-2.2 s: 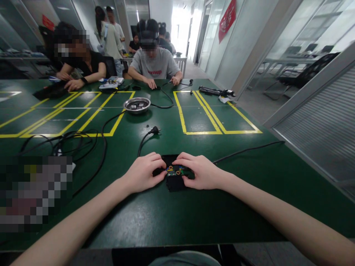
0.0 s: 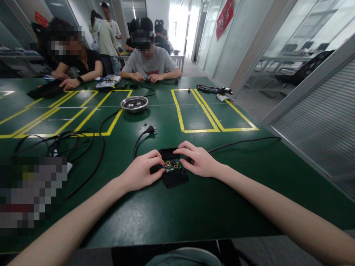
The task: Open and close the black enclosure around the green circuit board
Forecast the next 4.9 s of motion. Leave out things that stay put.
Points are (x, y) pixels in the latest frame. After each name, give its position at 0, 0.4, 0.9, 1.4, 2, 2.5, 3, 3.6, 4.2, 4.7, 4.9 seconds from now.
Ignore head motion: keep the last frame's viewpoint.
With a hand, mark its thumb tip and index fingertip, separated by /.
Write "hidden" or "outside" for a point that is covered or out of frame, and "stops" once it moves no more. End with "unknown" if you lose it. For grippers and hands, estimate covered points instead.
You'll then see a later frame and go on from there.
black enclosure bottom shell: (176, 180) (174, 180) (174, 180) (173, 175) (173, 174) (173, 174) (173, 174) (172, 172) stops
left hand: (163, 168)/(164, 169) (162, 166)/(163, 167) (162, 165)/(165, 164) (162, 163)/(163, 163) (162, 162)/(163, 162) (157, 173)/(161, 173) (155, 169)/(157, 170) (158, 171)/(154, 174) (159, 169)/(156, 175) stops
right hand: (181, 160)/(173, 155) (179, 173)/(173, 161) (178, 171)/(181, 171) (178, 167)/(180, 167) (183, 163)/(179, 163) (188, 168)/(189, 170) (184, 165)/(186, 166) (185, 163)/(191, 169) (184, 163)/(190, 170) stops

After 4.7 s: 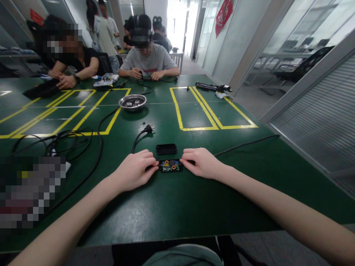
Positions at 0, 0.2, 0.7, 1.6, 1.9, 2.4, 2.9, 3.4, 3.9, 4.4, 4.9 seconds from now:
black enclosure top cover: (166, 149) (166, 149) (166, 149) (169, 152) (169, 153) (170, 154) (171, 155) (171, 161) (172, 164) stops
left hand: (156, 167)/(154, 172) (156, 166)/(153, 173) (158, 160)/(156, 165) (160, 155)/(160, 149) (160, 157)/(161, 152) (160, 158)/(160, 153) (160, 159)/(160, 155) (158, 164)/(162, 161) (162, 173)/(162, 165) (168, 171)/(170, 162) (170, 170)/(168, 164)
right hand: (181, 161)/(187, 168) (181, 161)/(187, 167) (182, 159)/(187, 165) (179, 155)/(181, 155) (179, 155)/(175, 151) (180, 155)/(175, 153) (180, 157)/(175, 154) (180, 166)/(176, 160) (182, 172)/(178, 166) (178, 169)/(170, 161) (174, 170)/(170, 161)

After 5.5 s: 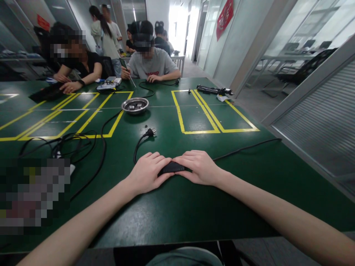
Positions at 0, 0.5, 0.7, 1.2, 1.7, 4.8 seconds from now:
left hand: (174, 173)/(171, 164) (171, 170)/(174, 158) (172, 171)/(176, 158) (169, 170)/(170, 165) (171, 168)/(172, 164) (170, 174)/(176, 170)

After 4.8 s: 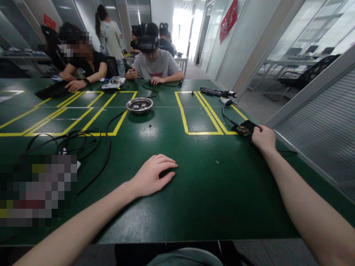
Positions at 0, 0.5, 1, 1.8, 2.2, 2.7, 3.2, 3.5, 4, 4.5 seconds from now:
green circuit board with attached power cord: hidden (247, 128) (227, 142) (183, 173) (181, 176) (179, 172) (178, 174) (177, 170) (176, 165) (175, 165)
black enclosure top cover: hidden hidden hidden (178, 161) (175, 165) (174, 155) (174, 160) (174, 157) (172, 153) (172, 151)
black enclosure bottom shell: hidden (238, 129) (225, 142) (183, 185) (187, 191) (185, 188) (187, 188) (183, 182) (182, 178) (181, 178)
left hand: (174, 173)/(179, 170) (174, 174)/(178, 171) (174, 174)/(179, 172) (173, 174)/(175, 165) (172, 178)/(171, 177) (171, 174)/(170, 176) (169, 174)/(169, 173) (168, 171)/(169, 170) (167, 166)/(168, 163) (167, 166)/(170, 159)

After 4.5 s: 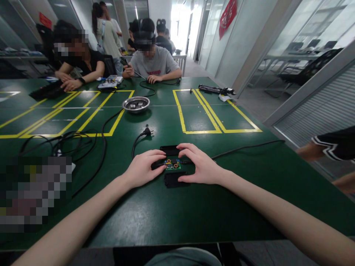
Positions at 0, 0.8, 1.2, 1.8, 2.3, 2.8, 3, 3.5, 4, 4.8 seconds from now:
green circuit board with attached power cord: (172, 165) (172, 162) (177, 176) (175, 171) (174, 173) (172, 169) (172, 169) (172, 167) stops
black enclosure bottom shell: (176, 180) (176, 178) (176, 178) (176, 178) (176, 178) (173, 174) (173, 174) (173, 171) stops
left hand: (164, 166)/(167, 159) (164, 164)/(162, 165) (161, 177)/(160, 180) (159, 172)/(158, 175) (157, 173)/(156, 177) (158, 170)/(157, 174) (158, 171)/(156, 174) (158, 168)/(157, 170) (159, 163)/(157, 168) (159, 156)/(164, 155)
right hand: (179, 180)/(179, 162) (188, 163)/(188, 164) (194, 174)/(194, 175) (191, 171)/(191, 174) (190, 172)/(190, 174) (187, 170)/(188, 171) (187, 169)/(189, 171) (185, 162)/(191, 169) (184, 161)/(188, 167) (182, 157)/(178, 157)

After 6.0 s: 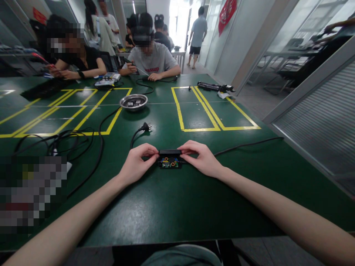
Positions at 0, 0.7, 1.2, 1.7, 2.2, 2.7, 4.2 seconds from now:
black enclosure top cover: (170, 153) (170, 159) (171, 162) (172, 162) stops
left hand: (158, 155)/(158, 156) (160, 166)/(165, 156) (162, 171)/(165, 161) (167, 170)/(170, 160) (169, 169)/(170, 161) (172, 172)/(173, 159) (173, 172)/(171, 165)
right hand: (182, 156)/(177, 153) (183, 160)/(176, 158) (184, 165)/(175, 160) (180, 167)/(171, 160) (175, 169)/(171, 162) (174, 171)/(172, 163) (175, 175)/(172, 164)

